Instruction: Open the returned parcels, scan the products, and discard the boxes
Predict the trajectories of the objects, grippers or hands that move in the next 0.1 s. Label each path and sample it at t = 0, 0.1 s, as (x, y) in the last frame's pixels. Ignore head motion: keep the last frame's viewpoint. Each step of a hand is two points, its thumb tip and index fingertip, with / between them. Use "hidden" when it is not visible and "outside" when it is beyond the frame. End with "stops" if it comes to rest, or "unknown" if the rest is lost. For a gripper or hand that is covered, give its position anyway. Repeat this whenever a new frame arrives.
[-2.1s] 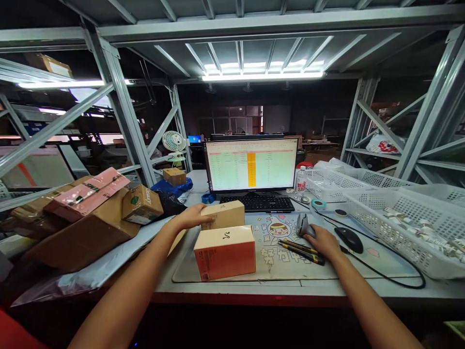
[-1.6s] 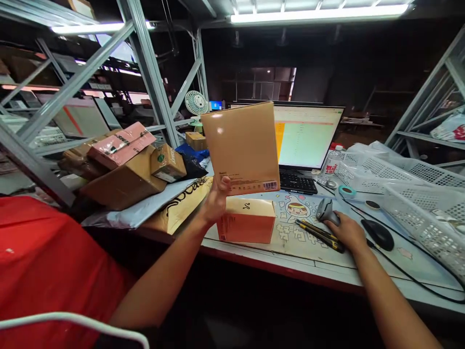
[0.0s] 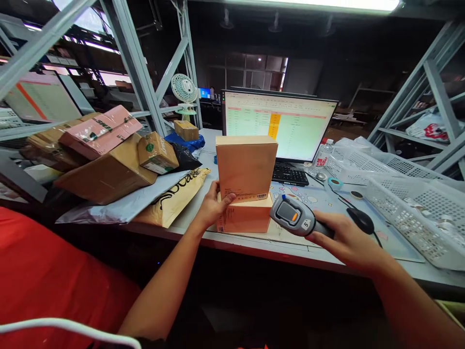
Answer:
gray barcode scanner: (296, 217) (302, 203)
right hand: (305, 233)/(301, 229) (307, 217)/(303, 214)

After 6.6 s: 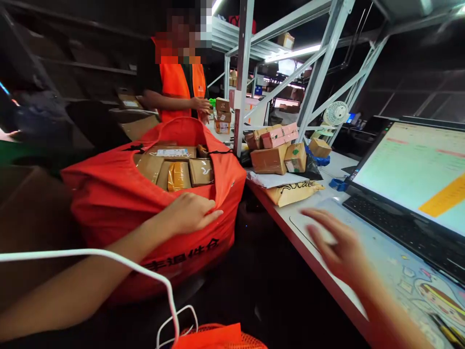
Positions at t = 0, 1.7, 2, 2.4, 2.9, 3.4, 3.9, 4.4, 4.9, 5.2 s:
pink taped parcel: (280, 135) hidden (301, 133) (320, 158) (366, 220) (358, 220) (358, 221) (358, 221) (355, 222) (361, 221)

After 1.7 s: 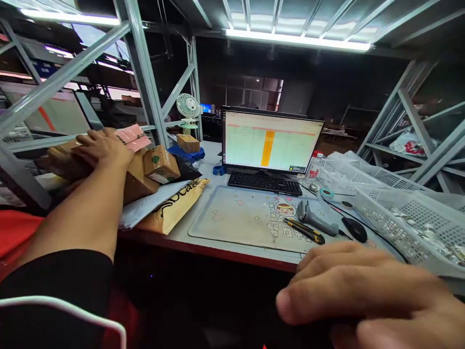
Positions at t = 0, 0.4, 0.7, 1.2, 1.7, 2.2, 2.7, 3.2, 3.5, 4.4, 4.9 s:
pink taped parcel: hidden (141, 139) (179, 164) (238, 202) (236, 202) (236, 203) (236, 202) (235, 205) (237, 202) (235, 205) (233, 204)

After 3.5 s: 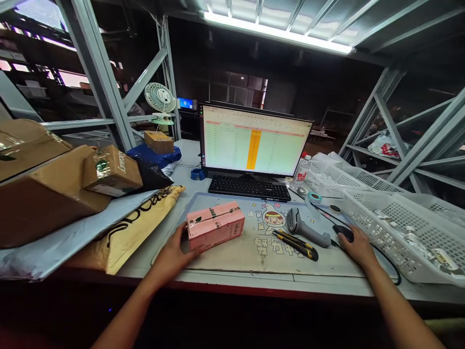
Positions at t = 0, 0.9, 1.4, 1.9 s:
left hand: (203, 246)/(187, 222) (202, 248)/(190, 224) (199, 243)/(191, 226) (198, 241)/(192, 230)
right hand: (339, 235)/(342, 226) (255, 204)/(259, 198) (278, 221)/(277, 214) (298, 225)/(304, 228)

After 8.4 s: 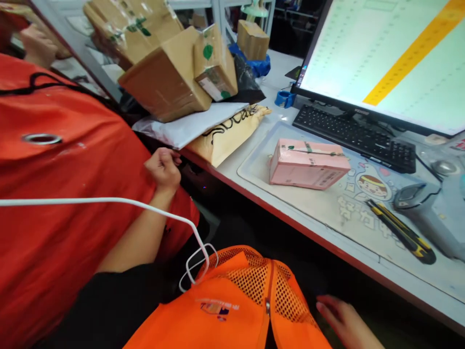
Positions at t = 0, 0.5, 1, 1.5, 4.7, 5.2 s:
pink taped parcel: (309, 164) (309, 164) (304, 163) (305, 161) (300, 159) (303, 162)

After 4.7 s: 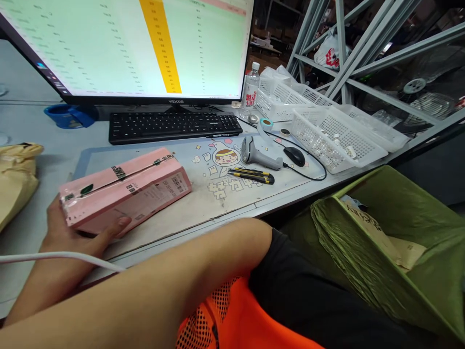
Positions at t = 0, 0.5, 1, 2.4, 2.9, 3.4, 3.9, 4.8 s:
pink taped parcel: (125, 192) (134, 191) (136, 190) (143, 196) (144, 196) (140, 190) (137, 201) (145, 201)
yellow and black utility knife: (251, 175) (251, 175) (251, 175) (196, 164) (198, 162) (199, 170) (221, 168) (201, 171)
left hand: (128, 212)/(72, 184) (131, 218)/(74, 189) (131, 219)/(77, 189) (131, 227)/(104, 187) (132, 226)/(105, 189) (133, 218)/(101, 194) (133, 267)/(137, 239) (136, 217)/(114, 187)

